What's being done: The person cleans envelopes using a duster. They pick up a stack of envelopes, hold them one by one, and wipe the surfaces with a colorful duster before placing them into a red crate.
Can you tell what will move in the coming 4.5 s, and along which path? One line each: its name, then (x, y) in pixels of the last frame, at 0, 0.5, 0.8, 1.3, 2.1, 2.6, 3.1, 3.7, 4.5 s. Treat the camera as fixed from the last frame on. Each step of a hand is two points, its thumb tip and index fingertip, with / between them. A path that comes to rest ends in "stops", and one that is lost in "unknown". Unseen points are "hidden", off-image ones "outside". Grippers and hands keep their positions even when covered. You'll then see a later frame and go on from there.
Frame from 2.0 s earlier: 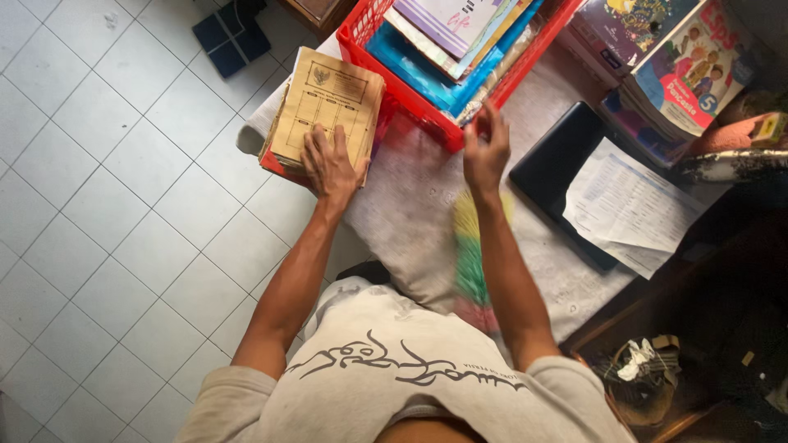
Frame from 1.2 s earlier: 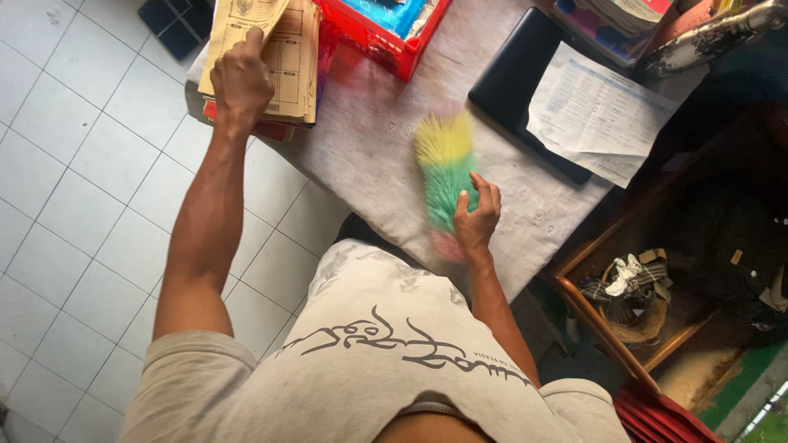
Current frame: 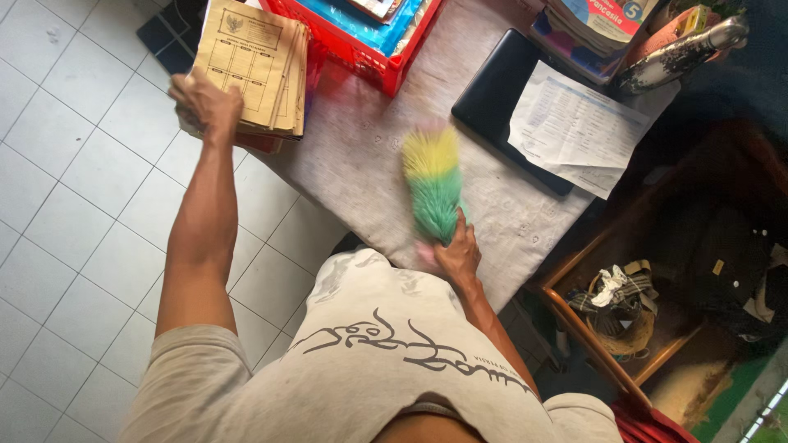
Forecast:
colorful feather duster: (432, 194) (432, 194) (435, 194) (434, 191) (462, 179) (424, 170) (412, 174) (424, 170) (537, 140)
brown envelope with sticker: (239, 62) (240, 65) (231, 65) (225, 116) (385, 172) (392, 181) (395, 180) (394, 180) (417, 161)
left hand: (237, 90)/(210, 74) (214, 94)/(188, 82) (196, 90)/(187, 89) (237, 168)/(216, 152) (353, 185)/(360, 182) (363, 188)/(367, 173) (369, 195)/(368, 170) (370, 195)/(366, 171) (386, 175)/(386, 165)
right hand: (440, 247)/(461, 208) (439, 244)/(461, 208) (436, 241)/(461, 209) (439, 241)/(458, 199) (456, 205)/(478, 188) (447, 199)/(448, 162) (438, 200)/(428, 168) (439, 194)/(432, 163) (519, 166)/(538, 149)

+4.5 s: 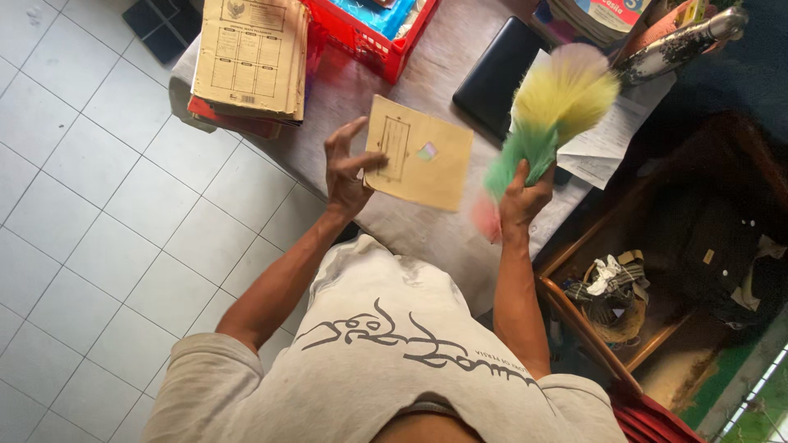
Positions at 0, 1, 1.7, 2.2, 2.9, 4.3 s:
colorful feather duster: (542, 133) (390, 155) (412, 141) (449, 140) (501, 131) (448, 134)
brown envelope with sticker: (419, 154) (414, 155) (389, 166) (392, 163) (398, 147) (378, 158)
left hand: (387, 167)/(387, 158) (371, 191)/(367, 167) (368, 190)/(362, 166) (366, 190)/(361, 169) (357, 170)/(363, 162) (348, 184)/(333, 162)
right hand: (520, 159)/(541, 142) (401, 184)/(405, 154) (421, 171)/(429, 148) (444, 165)/(455, 136) (493, 158)/(513, 134) (442, 159)/(451, 130)

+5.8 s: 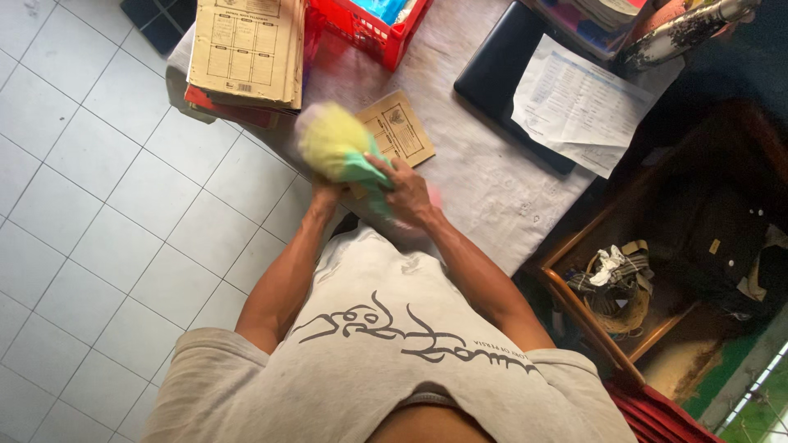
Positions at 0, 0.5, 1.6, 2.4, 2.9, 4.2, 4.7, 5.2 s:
colorful feather duster: (351, 160) (493, 103) (426, 223) (439, 124) (456, 133) (473, 162) stops
brown envelope with sticker: (388, 139) (375, 119) (375, 138) (378, 143) (393, 146) outside outside outside
left hand: (342, 167)/(341, 156) (345, 165)/(340, 140) (327, 167)/(319, 149) (348, 157)/(346, 146) (359, 180)/(363, 149) (292, 56)/(277, 20) (300, 63)/(277, 23) (294, 59)/(270, 24)
right hand: (378, 182)/(374, 151) (483, 117)/(512, 96) (459, 242)/(434, 223) (435, 139)/(451, 119) (456, 154)/(470, 132) outside outside (430, 83)/(432, 60)

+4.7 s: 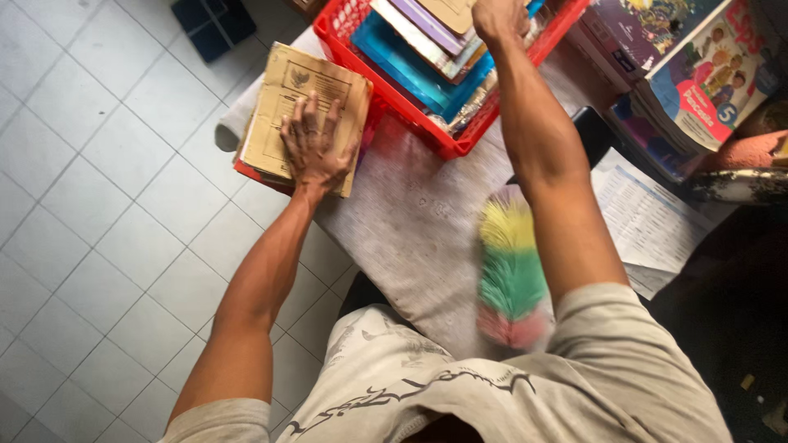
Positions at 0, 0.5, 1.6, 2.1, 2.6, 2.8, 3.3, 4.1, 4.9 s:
colorful feather duster: (511, 268) (511, 268) (434, 233) (407, 235) (405, 237) (467, 238) (556, 251) (406, 257) (488, 238)
brown envelope with sticker: (456, 10) (459, 77) stops
brown printed envelope: (304, 117) (304, 117) (429, 234) (438, 232) (437, 241) (424, 248) (442, 265) (447, 247) (438, 244)
left hand: (353, 141)/(337, 99) (346, 134)/(329, 97) (393, 233)/(403, 221) (393, 243)/(396, 222) (393, 249)/(395, 227) (397, 255)/(403, 226) (415, 282)/(432, 280) (378, 250)/(376, 232) (386, 246)/(375, 233)
right hand: outside/(489, 10) (491, 206)/(498, 184) (435, 292)/(451, 266) (430, 291)/(442, 267) (433, 291)/(444, 264) (461, 286)/(469, 259) (524, 302)/(537, 284) (441, 297)/(432, 276) (476, 283)/(495, 267)

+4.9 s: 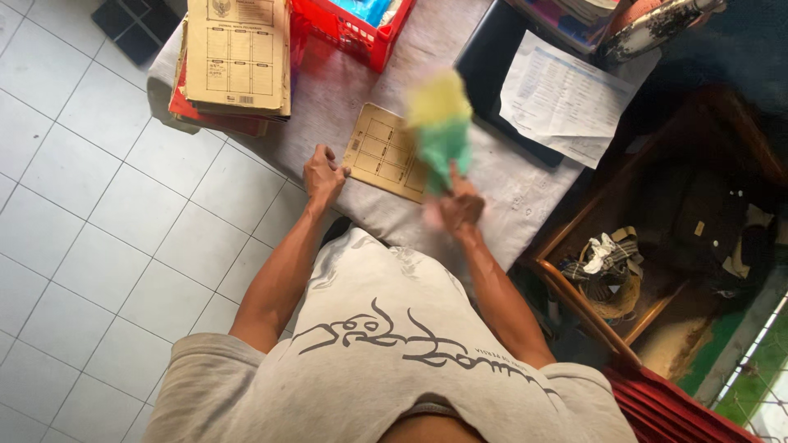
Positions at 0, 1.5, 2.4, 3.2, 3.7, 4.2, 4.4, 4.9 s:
colorful feather duster: (440, 141) (482, 144) (415, 226) (445, 195) stops
brown printed envelope: (392, 153) (408, 124) (386, 142) (384, 109) outside outside outside outside
left hand: (345, 168)/(330, 158) (383, 148)/(383, 135) (360, 161)/(370, 152) (337, 107)/(344, 94) (263, 70)/(235, 40) (270, 82)/(242, 50) (270, 82)/(243, 49) (270, 75)/(241, 44)
right hand: (436, 182)/(448, 160) (455, 200)/(458, 189) (418, 196)/(412, 187) (420, 159)/(429, 132) outside outside outside (379, 9)/outside

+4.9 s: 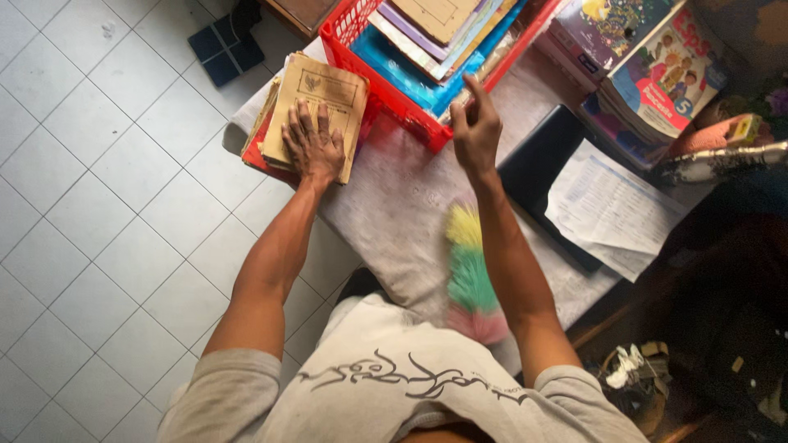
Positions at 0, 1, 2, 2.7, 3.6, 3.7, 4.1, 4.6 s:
colorful feather duster: (470, 273) (474, 258) (421, 232) (439, 206) (471, 214) (420, 207) (521, 222) (442, 230)
brown printed envelope: (314, 114) (330, 94) (411, 229) (405, 230) (420, 216) (415, 215) (446, 195) (392, 232)
left hand: (339, 131)/(321, 101) (321, 112)/(320, 86) (396, 253)/(398, 227) (391, 251)/(395, 226) (395, 240)/(394, 217) (396, 237)/(396, 217) (398, 227)/(406, 205) (365, 231)/(355, 213)
right hand: (456, 103)/(467, 75) (461, 300)/(492, 276) (435, 267)/(431, 236) (440, 255)/(456, 230) (454, 245)/(475, 221) (439, 246)/(456, 223) (498, 254)/(523, 236) (445, 269)/(461, 244)

